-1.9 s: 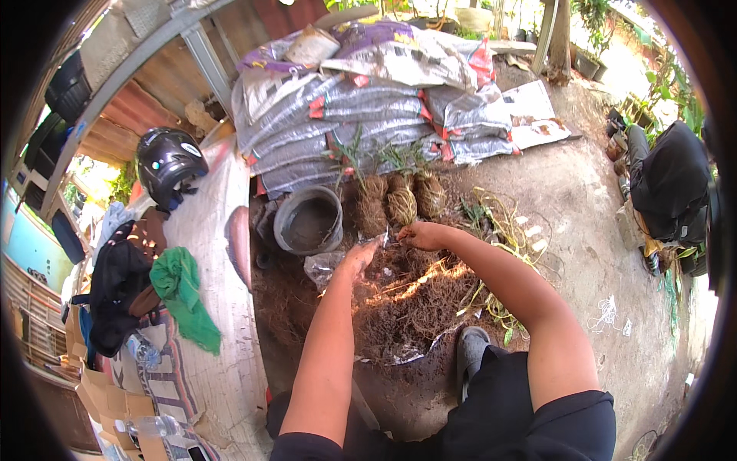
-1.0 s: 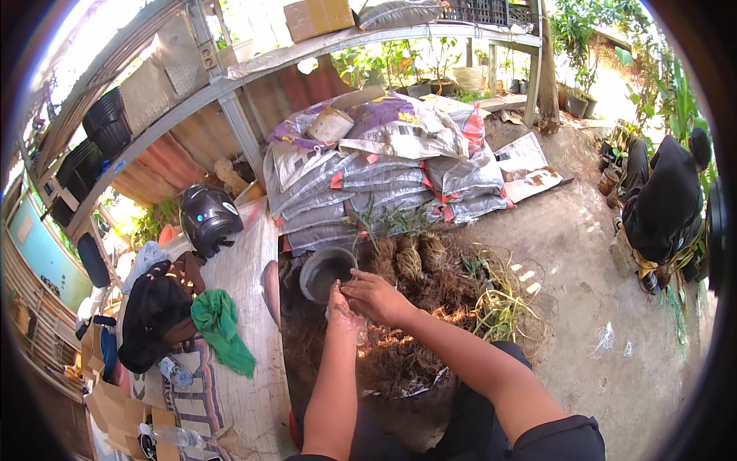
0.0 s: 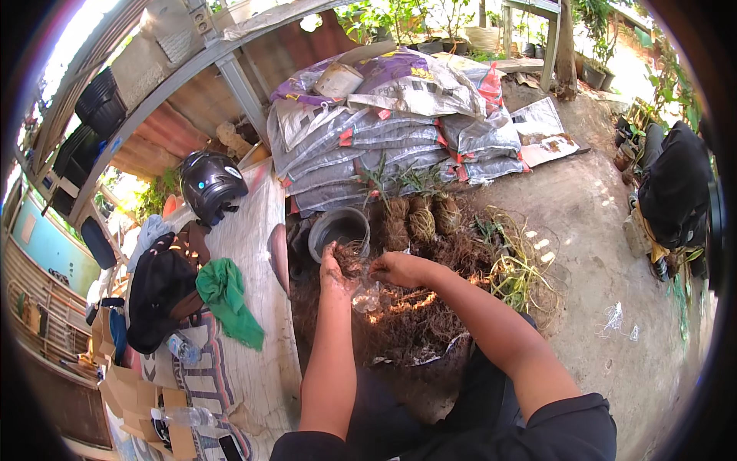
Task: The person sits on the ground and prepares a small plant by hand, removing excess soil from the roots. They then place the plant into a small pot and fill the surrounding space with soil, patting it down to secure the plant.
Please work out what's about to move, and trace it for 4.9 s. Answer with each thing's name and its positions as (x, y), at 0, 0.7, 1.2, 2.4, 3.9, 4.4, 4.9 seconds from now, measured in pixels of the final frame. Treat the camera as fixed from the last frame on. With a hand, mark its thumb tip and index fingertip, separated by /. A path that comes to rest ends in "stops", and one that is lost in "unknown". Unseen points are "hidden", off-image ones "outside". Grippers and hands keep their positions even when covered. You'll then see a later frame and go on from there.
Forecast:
clump of fibrous brown soil: (348, 260) (370, 260) (368, 260) (359, 261) (363, 259) (356, 260) (350, 261)
left hand: (333, 241)/(339, 247) (359, 239)/(365, 248) (357, 236)/(363, 243) (349, 240)/(358, 240) (342, 235)/(371, 231) (336, 244)/(361, 236) (331, 239)/(339, 250)
right hand: (376, 279)/(373, 274) (378, 268)/(370, 245) (400, 245)/(393, 240) (414, 242)/(414, 231) (374, 267)/(365, 249) (367, 269)/(358, 249) (417, 219)/(416, 208)

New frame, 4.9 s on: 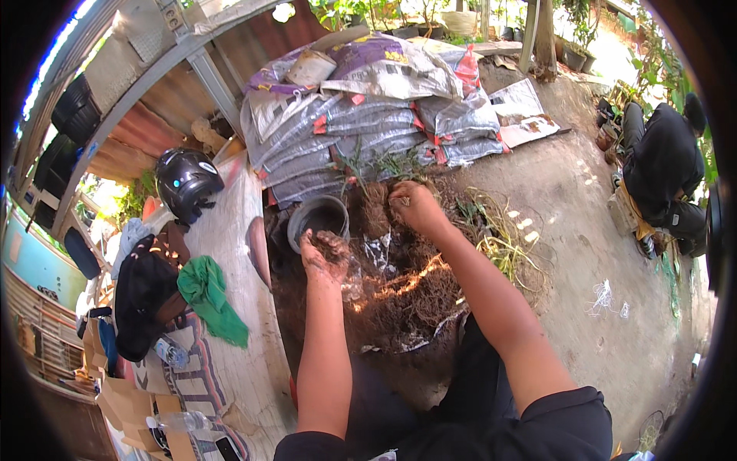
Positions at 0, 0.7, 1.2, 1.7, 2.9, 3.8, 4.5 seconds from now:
clump of fibrous brown soil: (328, 249) (323, 239) (294, 244) (296, 244) (295, 243) (303, 238) (295, 244)
left hand: (308, 228)/(317, 239) (302, 228)/(312, 223) (274, 232)/(282, 228) (275, 232)/(282, 229) (274, 231)/(281, 228) (282, 225)/(288, 225) (267, 232)/(280, 229)
right hand: (395, 202)/(394, 192) (407, 260)/(408, 256) (403, 248)/(402, 247) (409, 238)/(408, 229) (406, 236)/(401, 230) (397, 272)/(394, 266) (394, 268)/(392, 263)

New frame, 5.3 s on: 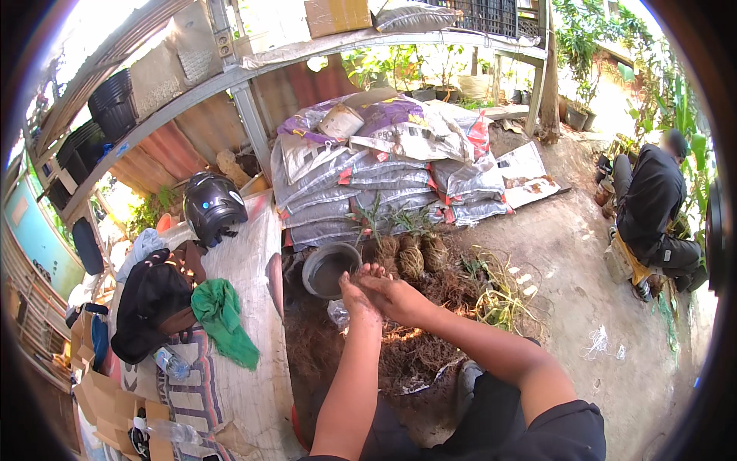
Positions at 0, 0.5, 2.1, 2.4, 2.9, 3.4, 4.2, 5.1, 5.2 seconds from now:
clump of fibrous brown soil: (371, 289) (380, 278) (378, 279) (378, 276) (383, 274) (372, 282) (371, 279) (375, 281) (376, 282)
left hand: (343, 272)/(368, 264) (358, 262)/(372, 265) (351, 263)/(373, 265) (353, 260)/(378, 259) (354, 258)/(383, 255) (346, 267)/(367, 264) (349, 262)/(374, 261) (359, 265)/(376, 265) (360, 266)/(374, 267)
right hand: (381, 297)/(364, 280) (403, 275)/(394, 261) (393, 287)/(387, 271) (392, 291)/(383, 267) (395, 281)/(394, 262) (385, 295)/(384, 277) (385, 302)/(379, 275) (386, 292)/(381, 275) (386, 294)/(380, 277)

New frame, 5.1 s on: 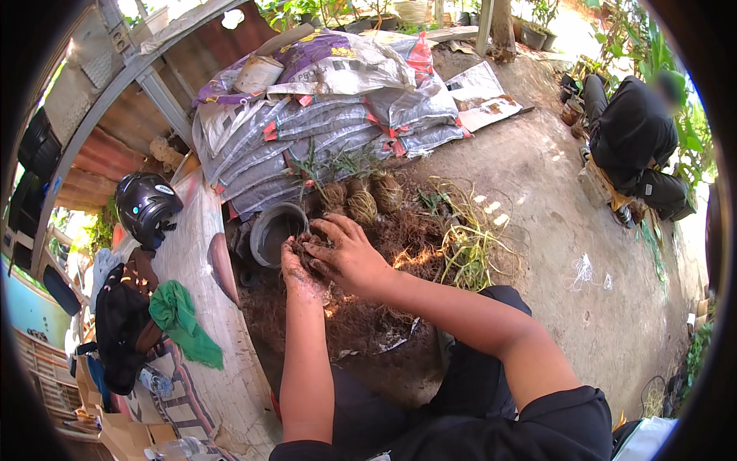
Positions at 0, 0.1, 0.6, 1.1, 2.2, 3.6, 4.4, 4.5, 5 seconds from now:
seedling with long green leaves: (438, 207) (438, 207) (438, 207) (438, 207) (438, 207) (438, 207) (440, 209) (429, 196) (453, 139)
left hand: (290, 236)/(308, 232) (291, 236)/(306, 235) (287, 233)/(302, 233) (282, 234)/(311, 226) (277, 241)/(306, 220) (292, 229)/(311, 213) (290, 230)/(309, 215) (285, 234)/(302, 218) (282, 237)/(301, 222)
right hand: (320, 267)/(310, 247) (320, 269)/(310, 250) (323, 259)/(310, 231) (315, 271)/(301, 247) (319, 283)/(302, 262) (447, 260)/(451, 255) (448, 233)/(449, 231) (447, 224)/(446, 220) (463, 189)/(463, 185)

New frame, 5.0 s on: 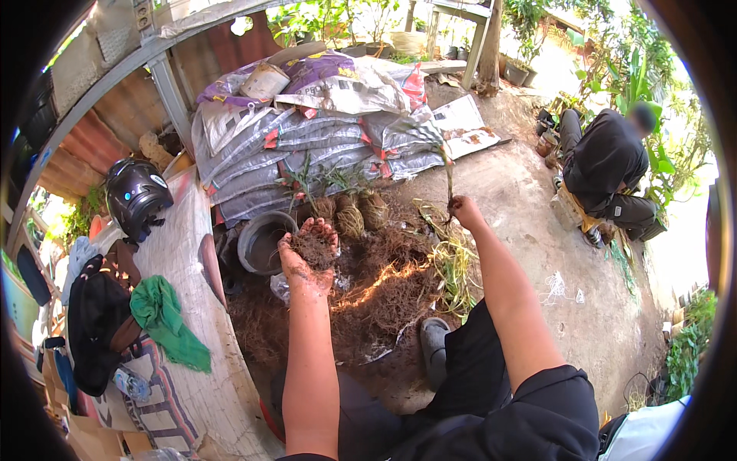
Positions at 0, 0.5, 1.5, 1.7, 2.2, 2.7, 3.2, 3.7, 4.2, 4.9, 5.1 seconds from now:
clump of fibrous brown soil: (312, 249) (319, 249) (358, 269) (351, 263) (320, 249) (326, 250) (325, 253) (329, 254) (317, 250) (325, 249) (323, 249)
seedling with long green leaves: (446, 159) (425, 151) (401, 173) (377, 177) (298, 197) (295, 187) (300, 174) (298, 178) (300, 179) (318, 179) (309, 166)
left hand: (286, 237)/(308, 222) (295, 235)/(320, 225) (370, 240)/(367, 244) (349, 226)/(355, 242) (301, 228)/(319, 232) (301, 223)/(320, 229) (302, 223)/(315, 233) (306, 221)/(319, 236) (293, 219)/(312, 230) (297, 218)/(321, 224) (308, 219)/(320, 226)
right hand: (446, 208)/(445, 204) (406, 192)/(403, 189) (364, 235)/(361, 231) (362, 230)/(358, 225) (339, 269)/(331, 249) (340, 260)/(334, 241) (339, 256)/(337, 245) (336, 254)/(332, 248) (342, 243)/(340, 236) (338, 265)/(331, 240) (338, 269)/(327, 247)

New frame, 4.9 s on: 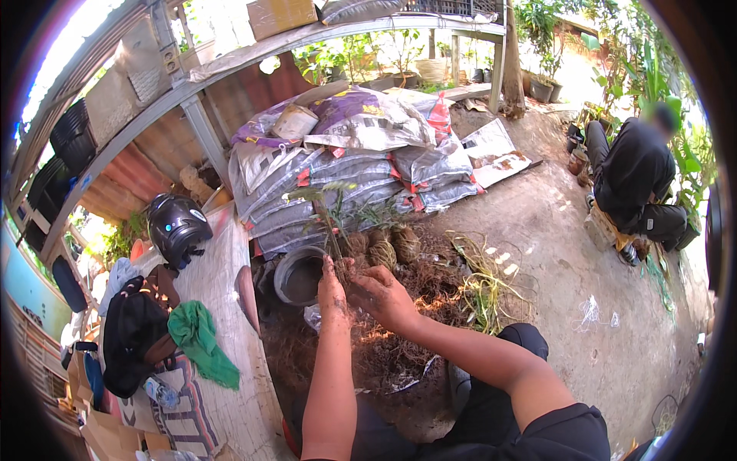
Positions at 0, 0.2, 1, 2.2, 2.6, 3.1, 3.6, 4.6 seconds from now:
clump of fibrous brown soil: (350, 285) (348, 284) (354, 282) (368, 289) (369, 283) (365, 288) (356, 282) (317, 278)
seedling with long green leaves: (328, 227) (320, 216) (336, 222) (405, 232) (403, 222) (399, 231) (357, 221) (311, 214)
left hand: (324, 256)/(348, 261) (334, 257)/(346, 263) (356, 258)/(361, 274) (347, 262)/(365, 263) (354, 265)/(365, 268) (351, 270)/(361, 274) (340, 257)/(357, 261) (316, 256)/(319, 266)
right hand: (362, 299)/(354, 276) (363, 303)/(351, 282) (367, 266)/(368, 255) (364, 278)/(370, 277) (367, 269)/(378, 278) (363, 273)/(373, 279) (357, 301)/(360, 257) (369, 297)/(376, 289)

